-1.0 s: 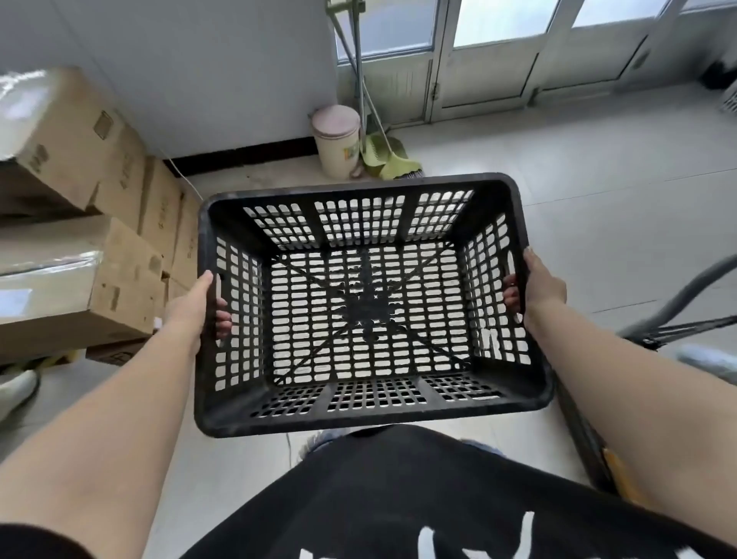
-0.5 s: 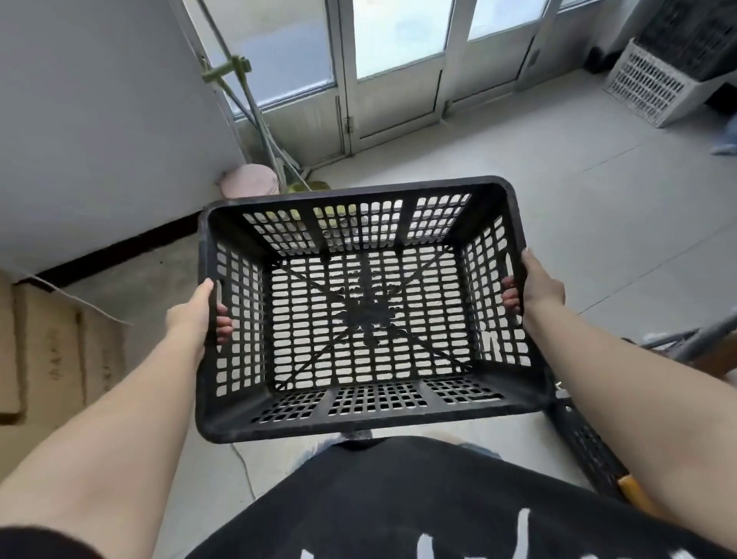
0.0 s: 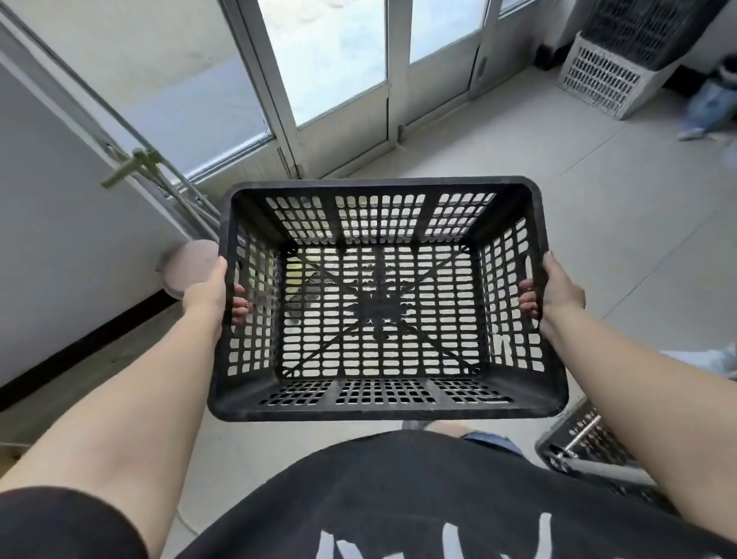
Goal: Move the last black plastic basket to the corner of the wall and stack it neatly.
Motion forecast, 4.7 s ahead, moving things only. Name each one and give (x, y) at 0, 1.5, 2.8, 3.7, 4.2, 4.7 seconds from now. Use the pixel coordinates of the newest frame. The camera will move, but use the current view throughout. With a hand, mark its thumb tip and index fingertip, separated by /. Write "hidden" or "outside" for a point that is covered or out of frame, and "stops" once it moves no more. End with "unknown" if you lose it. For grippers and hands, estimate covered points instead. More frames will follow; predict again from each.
black plastic basket: (381, 302) outside outside outside outside outside
left hand: (222, 254)/(239, 288) outside outside outside outside outside
right hand: (543, 250)/(525, 282) outside outside outside outside outside

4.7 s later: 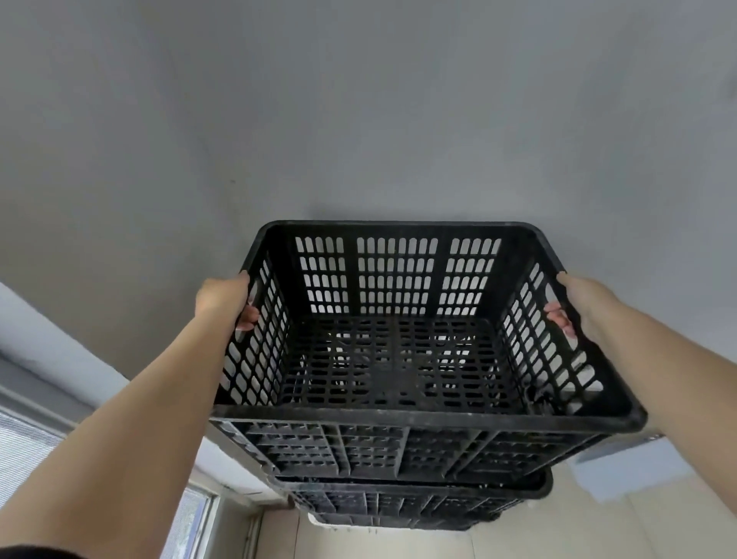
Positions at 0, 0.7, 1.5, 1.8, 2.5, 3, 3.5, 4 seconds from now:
black plastic basket: (403, 352) (403, 358) (419, 372) (416, 368) (412, 364) (419, 388) (420, 403) (416, 412)
left hand: (244, 275)/(251, 300) (246, 274)/(251, 303) (250, 285)/(250, 312) (248, 291)/(243, 307) (268, 289)/(237, 294) (362, 446)/(322, 420) (371, 453)/(320, 423) (361, 454)/(308, 417)
right hand: (555, 276)/(547, 311) (556, 283)/(553, 313) (586, 296)/(578, 327) (577, 292)/(571, 325) (548, 298)/(588, 281) (419, 438)/(436, 414) (427, 438)/(472, 448) (417, 439)/(456, 433)

